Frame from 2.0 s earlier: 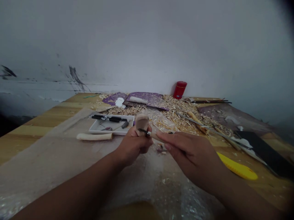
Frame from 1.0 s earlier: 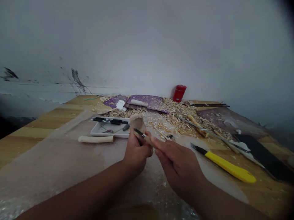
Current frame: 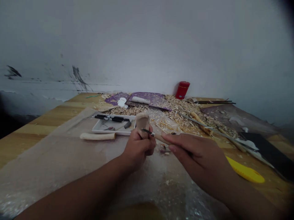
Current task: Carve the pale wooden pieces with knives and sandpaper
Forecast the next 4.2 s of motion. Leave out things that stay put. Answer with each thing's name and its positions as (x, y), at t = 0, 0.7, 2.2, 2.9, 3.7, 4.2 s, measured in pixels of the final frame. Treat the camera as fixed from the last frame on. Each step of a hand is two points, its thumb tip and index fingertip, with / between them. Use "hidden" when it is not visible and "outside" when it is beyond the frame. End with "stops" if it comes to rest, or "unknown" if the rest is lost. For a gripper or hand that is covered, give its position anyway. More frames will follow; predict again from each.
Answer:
wooden-handled carving knife: (158, 137) (151, 137) (154, 138) (151, 134) (158, 139) (151, 136)
right hand: (173, 146)/(161, 138) (166, 152)/(155, 138) (170, 150)/(158, 139) (160, 145)/(152, 135) (174, 150)/(161, 141) (165, 151)/(153, 138)

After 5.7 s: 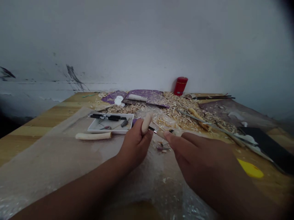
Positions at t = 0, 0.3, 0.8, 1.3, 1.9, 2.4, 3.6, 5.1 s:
pale wooden spoon: (147, 123) (142, 122) (137, 121) (140, 120) (139, 122) (139, 123) (139, 123) (148, 126)
wooden-handled carving knife: (160, 134) (156, 133) (150, 128) (155, 128) (155, 130) (155, 131) (152, 133) (169, 120)
left hand: (151, 131)/(151, 128) (149, 132)/(148, 129) (151, 133)/(144, 131) (151, 130)/(148, 123) (150, 131)/(146, 127) (150, 131)/(146, 128) (153, 126)/(147, 134) (153, 134)/(157, 122)
right hand: (176, 147)/(166, 138) (169, 147)/(158, 134) (163, 141)/(153, 128) (169, 141)/(158, 130) (169, 144)/(158, 131) (171, 145)/(159, 132) (166, 149)/(154, 135) (161, 128)/(162, 132)

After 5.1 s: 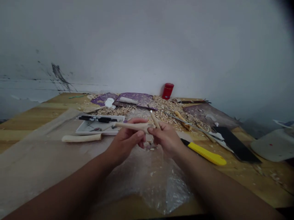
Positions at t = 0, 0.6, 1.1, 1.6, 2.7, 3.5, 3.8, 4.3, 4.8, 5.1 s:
pale wooden spoon: (137, 126) (122, 126) (124, 128) (126, 131) (124, 134) (127, 134) (126, 136) (125, 137) (123, 138) (125, 140)
wooden-handled carving knife: (156, 121) (139, 134) (140, 133) (139, 134) (140, 137) (140, 136) (139, 138) (139, 138) (137, 139) (152, 130)
left hand: (141, 132)/(145, 123) (126, 117)/(129, 125) (125, 114)/(129, 125) (127, 115)/(129, 124) (131, 118)/(131, 126) (132, 120)/(131, 129) (133, 120)/(133, 130) (134, 122)/(133, 133) (134, 123)/(134, 136) (136, 124)/(135, 139)
right hand: (149, 128)/(150, 132) (150, 139)/(140, 132) (151, 142)/(142, 133) (151, 142)/(143, 136) (150, 145)/(142, 139) (150, 144)/(144, 139) (151, 146)/(143, 140) (150, 145)/(142, 141) (148, 144)/(140, 140) (150, 139)/(150, 139)

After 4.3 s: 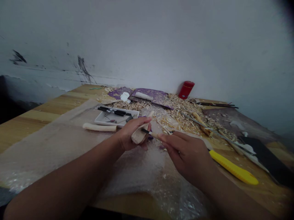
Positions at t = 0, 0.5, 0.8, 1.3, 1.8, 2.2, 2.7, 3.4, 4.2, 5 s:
pale wooden spoon: (141, 133) (140, 133) (142, 136) (146, 139) (146, 117) (150, 115) (151, 121) (150, 117) stops
wooden-handled carving knife: (155, 136) (154, 136) (170, 129) (171, 122) (167, 124) (162, 129) (161, 128) (161, 128) (162, 130) (161, 130)
left hand: (151, 119)/(150, 130) (151, 120)/(150, 132) (154, 121)/(152, 136) (157, 124)/(159, 139) (157, 120)/(158, 124) (156, 124)/(155, 128) (159, 133)/(156, 127) (160, 125)/(152, 136) (162, 130)/(154, 136) (160, 127)/(154, 138)
right hand: (168, 145)/(158, 139) (166, 144)/(157, 138) (167, 138)/(167, 138) (166, 131)/(164, 130) (163, 132)/(163, 135) (166, 137)/(160, 126) (175, 139)/(163, 127) (172, 140)/(159, 129) (175, 142)/(162, 131) (174, 145)/(160, 132)

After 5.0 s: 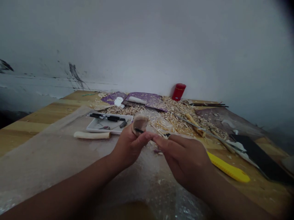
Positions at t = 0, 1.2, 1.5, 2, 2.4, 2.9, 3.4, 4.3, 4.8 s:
left hand: (151, 132)/(146, 144) (154, 135)/(147, 148) (153, 133)/(148, 147) (149, 129)/(144, 145) (152, 133)/(145, 143) (153, 132)/(148, 146) (150, 128)/(145, 145) (157, 140)/(148, 143) (150, 133)/(145, 148)
right hand: (165, 150)/(151, 137) (167, 149)/(154, 138) (165, 149)/(152, 137) (160, 148)/(149, 136) (164, 148)/(152, 138) (166, 149)/(153, 139) (158, 149)/(147, 138) (168, 149)/(156, 139) (165, 150)/(153, 140)

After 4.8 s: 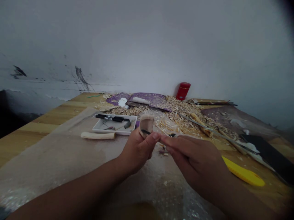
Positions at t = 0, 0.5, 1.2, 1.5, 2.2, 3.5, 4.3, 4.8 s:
pale wooden spoon: (147, 125) (142, 121) (147, 129) (146, 127) (147, 122) (147, 127) (141, 118) (153, 128)
wooden-handled carving knife: (159, 139) (159, 139) (161, 139) (161, 139) (162, 134) (159, 138) (167, 127) (172, 126)
left hand: (156, 133)/(151, 148) (153, 129)/(149, 142) (160, 139)/(151, 140) (158, 136)/(153, 139) (155, 131)/(150, 135) (156, 132)/(152, 135) (144, 121)/(148, 129) (156, 130)/(155, 137)
right hand: (172, 150)/(159, 140) (164, 147)/(155, 135) (177, 150)/(163, 140) (175, 150)/(162, 140) (171, 145)/(161, 133) (173, 150)/(161, 141) (173, 136)/(168, 126) (167, 132)/(169, 136)

